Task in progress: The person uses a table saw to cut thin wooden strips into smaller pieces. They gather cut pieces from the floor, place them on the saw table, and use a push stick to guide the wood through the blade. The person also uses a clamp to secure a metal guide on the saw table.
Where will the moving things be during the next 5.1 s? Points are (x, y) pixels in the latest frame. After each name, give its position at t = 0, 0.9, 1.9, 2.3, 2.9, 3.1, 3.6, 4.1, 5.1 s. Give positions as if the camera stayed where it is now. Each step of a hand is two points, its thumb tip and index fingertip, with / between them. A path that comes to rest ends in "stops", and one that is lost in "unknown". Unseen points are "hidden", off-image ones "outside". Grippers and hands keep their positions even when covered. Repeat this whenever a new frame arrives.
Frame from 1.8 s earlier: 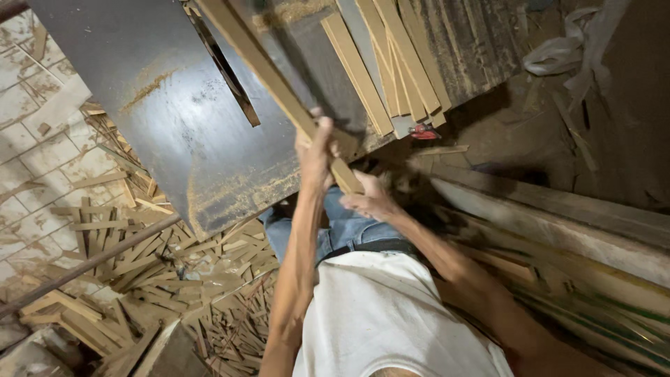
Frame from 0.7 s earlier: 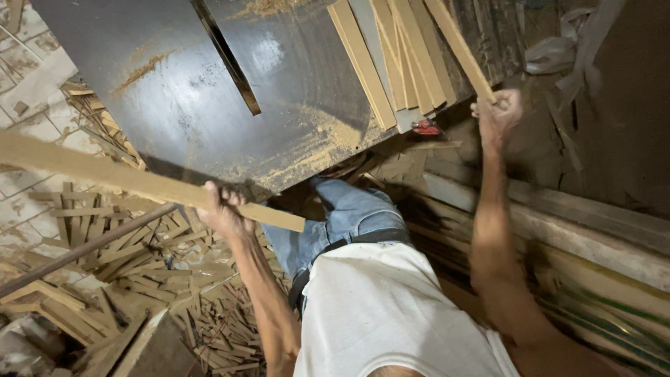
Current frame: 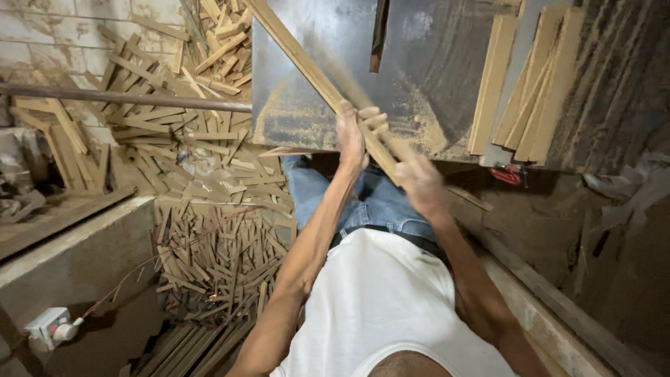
long wooden strips: (319, 84) (348, 111) (361, 125) (364, 122) (391, 120) (388, 118) (388, 102) (388, 104) (394, 72)
long wooden strip: (356, 94) (353, 120) (363, 132) (365, 131) (391, 128) (388, 125) (388, 109) stops
small stack of short wooden strips: (492, 84) (492, 84) (492, 84) (506, 101) (587, 122) (585, 130) hidden hidden hidden
left hand: (340, 103)/(362, 109) (242, 98)/(242, 99) (286, 122)/(274, 104) (274, 129)/(265, 106) (304, 122)/(299, 105) (313, 125)/(302, 104) (336, 109)/(327, 84) (327, 113)/(333, 86) (352, 70)/(357, 55)
right hand: (404, 166)/(407, 153) (441, 130)/(437, 119) (455, 110)/(465, 95) (490, 87)/(537, 45) (613, 104)/(629, 73) (476, 129)/(479, 103) (429, 126)/(436, 95) (446, 103)/(443, 101) (416, 80)/(426, 53)

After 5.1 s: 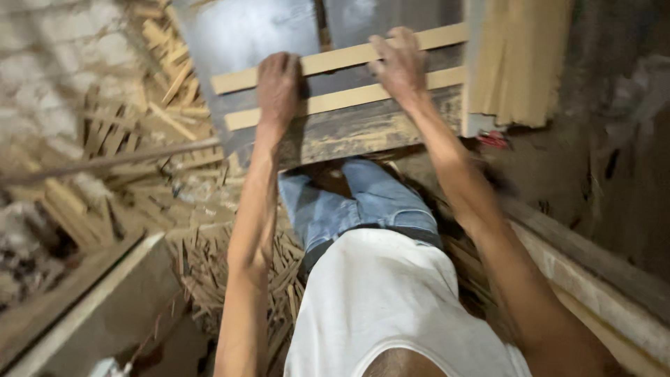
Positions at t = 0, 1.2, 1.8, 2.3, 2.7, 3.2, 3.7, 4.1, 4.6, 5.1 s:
long wooden strips: (340, 58) outside outside (523, 38) hidden hidden hidden hidden hidden hidden
long wooden strip: (345, 98) (345, 98) (345, 98) (345, 98) (339, 93) (341, 93) (342, 65) (338, 34) (337, 7) (394, 27)
short wooden offcut: hidden hidden (228, 78) (190, 222) (202, 235) hidden hidden hidden hidden hidden
left hand: (297, 68)/(297, 51) outside (255, 63)/(243, 52) (189, 202)/(180, 203) (201, 215)/(188, 218) (201, 199)/(189, 196) (305, 78)/(296, 61) (303, 49)/(292, 25) (299, 22)/outside (289, 31)/(275, 9)
right hand: (366, 60)/(367, 30) outside (433, 15)/outside (496, 46)/(512, 41) (392, 93)/(397, 68) (391, 90)/(396, 67) (375, 63)/(382, 38) (363, 39)/(375, 7) (364, 16)/outside (379, 14)/(379, 16)

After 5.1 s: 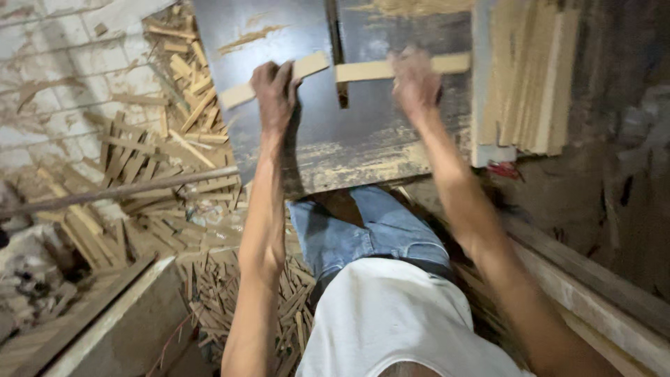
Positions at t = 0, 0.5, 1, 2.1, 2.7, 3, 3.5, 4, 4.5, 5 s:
long wooden strip: (403, 68) (540, 92) hidden hidden hidden hidden hidden hidden hidden hidden
bundle of cut wooden strips: (529, 75) (529, 75) (518, 74) hidden (500, 76) (475, 81) (485, 79) (488, 71) (558, 56) (307, 143)
short wooden offcut: (274, 81) (277, 127) hidden hidden hidden hidden hidden hidden hidden hidden
left hand: (305, 73)/(292, 54) (282, 115)/(273, 105) (219, 246)/(214, 244) (485, 133)/(479, 114) (502, 109)/(471, 80) (483, 90)/(475, 90) (498, 86)/(460, 76) (505, 93)/(473, 68) (545, 112)/(531, 31) (332, 173)/(305, 151)
right hand: (388, 56)/(389, 58) (532, 93)/(538, 75) (529, 89)/(562, 71) unknown

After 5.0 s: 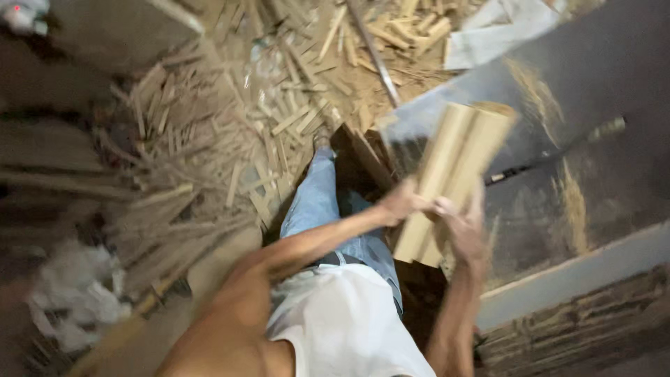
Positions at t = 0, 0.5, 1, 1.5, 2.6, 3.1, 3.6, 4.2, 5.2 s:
bundle of cut wooden strips: (452, 178) (304, 121) hidden hidden hidden hidden hidden hidden hidden
left hand: (441, 210)/(442, 177) (310, 112)/(318, 113) (227, 63)/(217, 72) (278, 220)/(278, 225) (30, 22)/outside unknown
right hand: (440, 207)/(469, 178) (297, 143)/(303, 116) (282, 32)/(283, 15) (351, 169)/(349, 163) (291, 174)/(298, 178) (253, 188)/(256, 186) (262, 186)/(268, 186) (298, 151)/(297, 149) (365, 122)/(367, 116)

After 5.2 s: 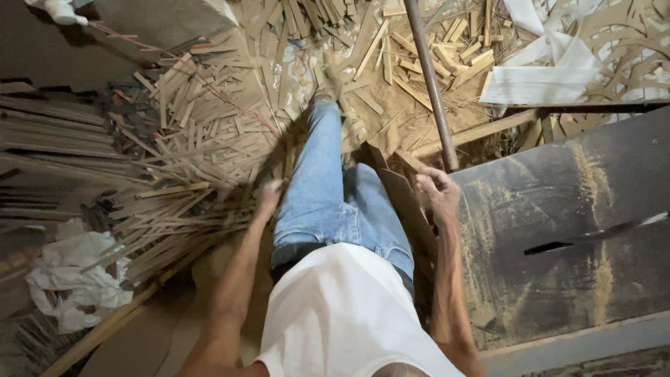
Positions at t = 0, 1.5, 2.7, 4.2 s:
bunch of dusty wooden slats: outside outside (330, 25) hidden
left hand: (291, 181)/(291, 180) (256, 22)/(256, 26) (333, 6)/(313, 8) outside
right hand: (419, 174)/(421, 167) (316, 3)/(323, 1) (334, 40)/(351, 29) outside

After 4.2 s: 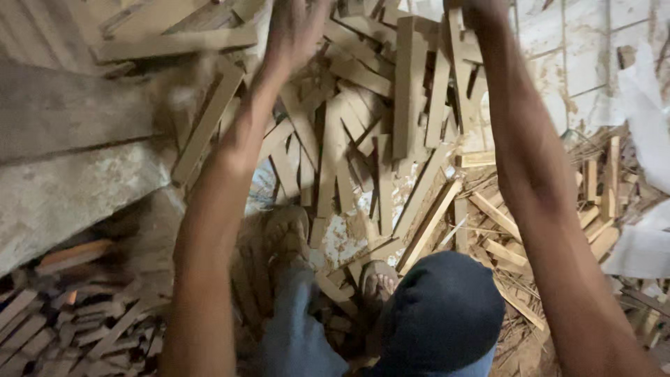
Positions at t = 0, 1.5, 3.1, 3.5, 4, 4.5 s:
handful of dusty wooden slats: (335, 152) (332, 175) (377, 61) hidden hidden hidden
left hand: outside (330, 166)/(296, 154) (409, 53)/(372, 11) (329, 63)/(302, 16) (335, 137)/(295, 93) (334, 142)/(308, 118)
right hand: (424, 11)/(441, 10) (361, 219)/(357, 183) (373, 62)/(369, 60) (427, 46)/(451, 6) (416, 106)/(442, 95) (377, 113)/(396, 99)

